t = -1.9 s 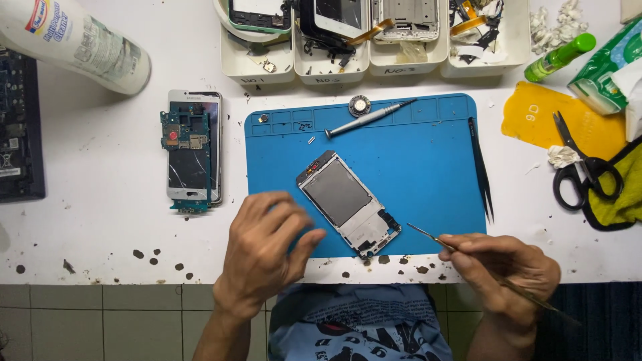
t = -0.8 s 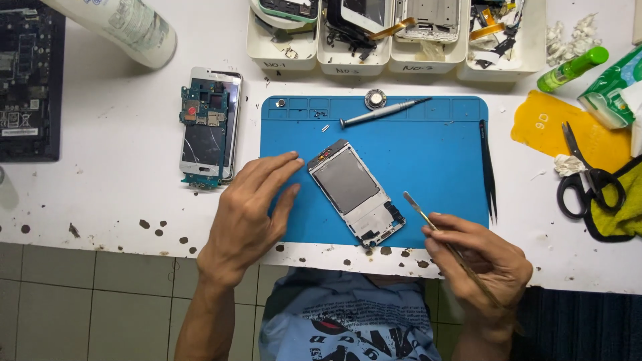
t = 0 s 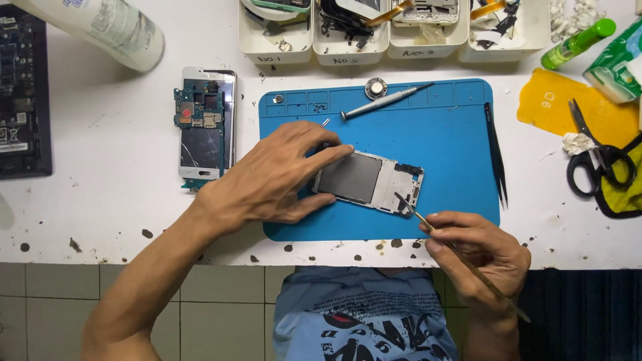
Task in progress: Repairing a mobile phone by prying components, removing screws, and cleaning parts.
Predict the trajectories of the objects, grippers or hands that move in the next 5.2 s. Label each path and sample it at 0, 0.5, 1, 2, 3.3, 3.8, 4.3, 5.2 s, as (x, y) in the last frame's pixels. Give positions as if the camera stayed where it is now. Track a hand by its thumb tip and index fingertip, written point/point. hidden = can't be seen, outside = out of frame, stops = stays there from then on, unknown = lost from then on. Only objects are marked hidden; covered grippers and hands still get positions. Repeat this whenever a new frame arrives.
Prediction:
long metal pry tool: (462, 258) (416, 241) (420, 236) (416, 234) (400, 234) (397, 232) (393, 232) (392, 228)
left hand: (333, 201)/(350, 150) (309, 192)/(335, 150) stops
right hand: (426, 241)/(433, 231) (377, 232)/(377, 222) (382, 230)/(384, 220) (378, 234)/(379, 219) (363, 229)/(362, 214) (360, 228)/(358, 213) (357, 228)/(355, 212) (357, 223)/(356, 210)

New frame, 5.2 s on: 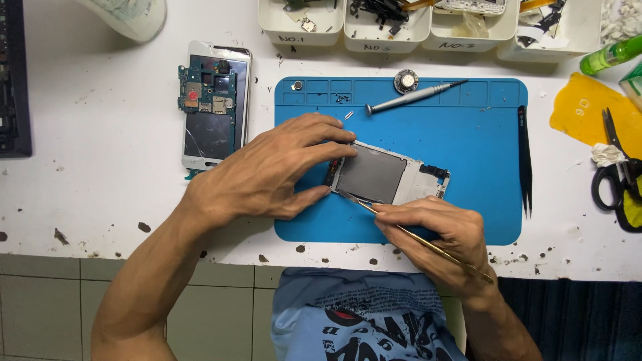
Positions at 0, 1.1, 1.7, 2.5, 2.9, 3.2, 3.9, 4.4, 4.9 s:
long metal pry tool: (417, 238) (417, 236) (417, 237) (420, 239) (451, 247) (468, 254) (463, 249) (460, 248) (457, 248)
right hand: (378, 229)/(379, 215) (380, 230)/(379, 216) (376, 229)/(377, 216) (378, 228)/(380, 216) (407, 233)/(412, 220) (418, 239)/(426, 231) (419, 243)/(420, 230) (417, 243)/(416, 227) (415, 242)/(414, 228)

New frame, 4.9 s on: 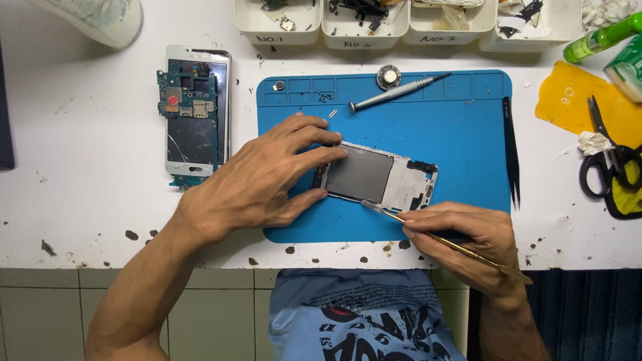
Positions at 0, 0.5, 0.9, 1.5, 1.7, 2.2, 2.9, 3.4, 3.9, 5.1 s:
long metal pry tool: (446, 243) (448, 243) (445, 242) (444, 247) (444, 244) (439, 244) (435, 243) stops
right hand: (405, 239)/(403, 225) (407, 240)/(406, 225) (408, 239)/(409, 223) (397, 236)/(401, 227) (397, 234)/(401, 225) (395, 236)/(399, 227) stops

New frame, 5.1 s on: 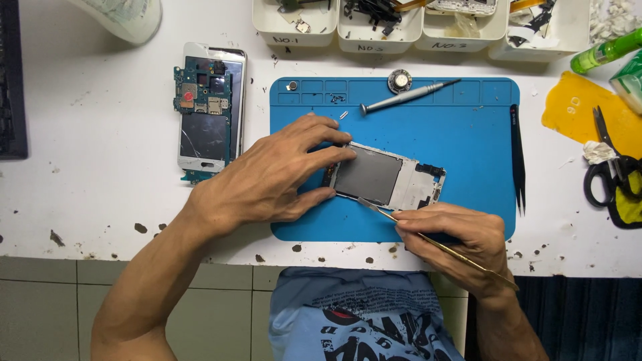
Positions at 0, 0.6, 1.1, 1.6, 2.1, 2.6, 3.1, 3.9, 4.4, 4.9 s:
silver phone frame with grey panel: (386, 179) (386, 179) (386, 179) (387, 180) (386, 180) (388, 183) (388, 183) (388, 183) (388, 183) (378, 191)
long metal pry tool: (438, 245) (431, 242) (427, 242) (433, 241) (450, 238) (504, 263) (511, 215) (492, 192) (493, 194) (496, 185)
left hand: (336, 196)/(354, 153) (336, 196)/(353, 153) (335, 195)/(354, 153) (335, 194)/(354, 153) (337, 195)/(354, 154) (294, 190)/(364, 176) (337, 259)/(330, 209) (351, 244)/(344, 203) (337, 186)/(340, 169) (368, 189)/(374, 121)
right hand: (397, 238)/(398, 225) (392, 236)/(392, 225) (388, 238)/(389, 225) (392, 236)/(394, 222) (408, 228)/(414, 219) (451, 240)/(459, 232) (505, 212)/(492, 187) (498, 178)/(476, 159) (489, 177)/(477, 157) (377, 255)/(449, 195)

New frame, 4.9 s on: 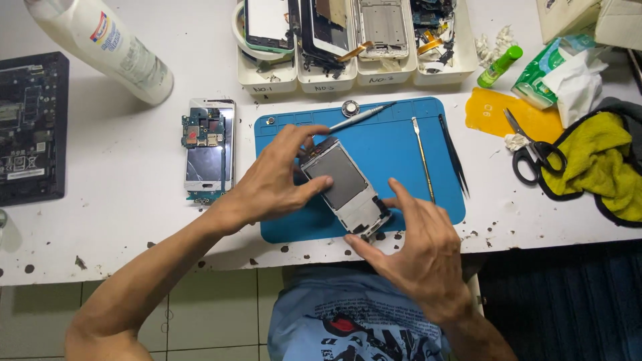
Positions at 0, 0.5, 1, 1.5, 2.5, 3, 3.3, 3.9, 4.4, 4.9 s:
silver phone frame with grey panel: (344, 189) (353, 189) (355, 190) (361, 190) stops
small green flip-cap bottle: (500, 66) (500, 66) (500, 66) (500, 66) (516, 53) (443, 111) (397, 140) (391, 139) (391, 131) (396, 135)
left hand: (332, 182)/(329, 132) (350, 162)/(354, 141) (346, 167)/(348, 138) (314, 127)/(316, 127) (334, 132)/(328, 134) (387, 160)/(389, 128) (402, 136)/(409, 126) (391, 124)/(401, 120) (387, 113)/(399, 111) (387, 114)/(400, 110)
right hand: (349, 240)/(393, 179) (373, 189)/(380, 137) (381, 145)/(373, 141) (386, 157)/(391, 136) (504, 63)/(537, 18) (436, 127)/(447, 70) (394, 146)/(403, 94) (386, 139)/(385, 121) (386, 137)/(386, 119) (399, 144)/(396, 128)

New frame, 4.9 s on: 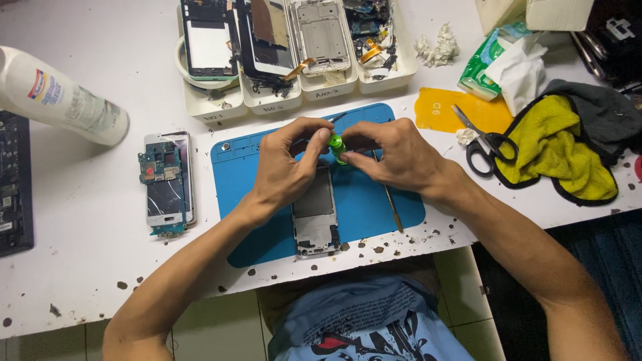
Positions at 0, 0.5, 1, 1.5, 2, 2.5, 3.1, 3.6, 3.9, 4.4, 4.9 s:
small crumpled tissue wad: (465, 136) (466, 138) (445, 66) hidden hidden hidden hidden hidden hidden hidden hidden
white tissue sheet: (519, 72) (519, 72) (519, 72) (519, 72) (523, 67) (445, 133) (371, 201) (347, 218) (340, 222) (331, 247) (340, 257)
left hand: (323, 130)/(335, 124) (323, 133)/(333, 133) (318, 136)/(318, 122) (189, 98)/(205, 117) (217, 113)/(215, 119) (357, 194)/(334, 124) (352, 189)/(350, 185) (328, 203)/(324, 198) (320, 209)/(316, 198) (331, 241)/(321, 205) (343, 277)/(348, 245)
right hand: (343, 156)/(338, 141) (463, 153)/(468, 124) (443, 68)/(444, 59) (563, 71)/(559, 57) (515, 99)/(541, 59) (505, 116)/(497, 78) (383, 217)/(403, 151) (388, 219)/(378, 199) (378, 205)/(374, 197) (342, 282)/(336, 217) (340, 245)/(339, 216)

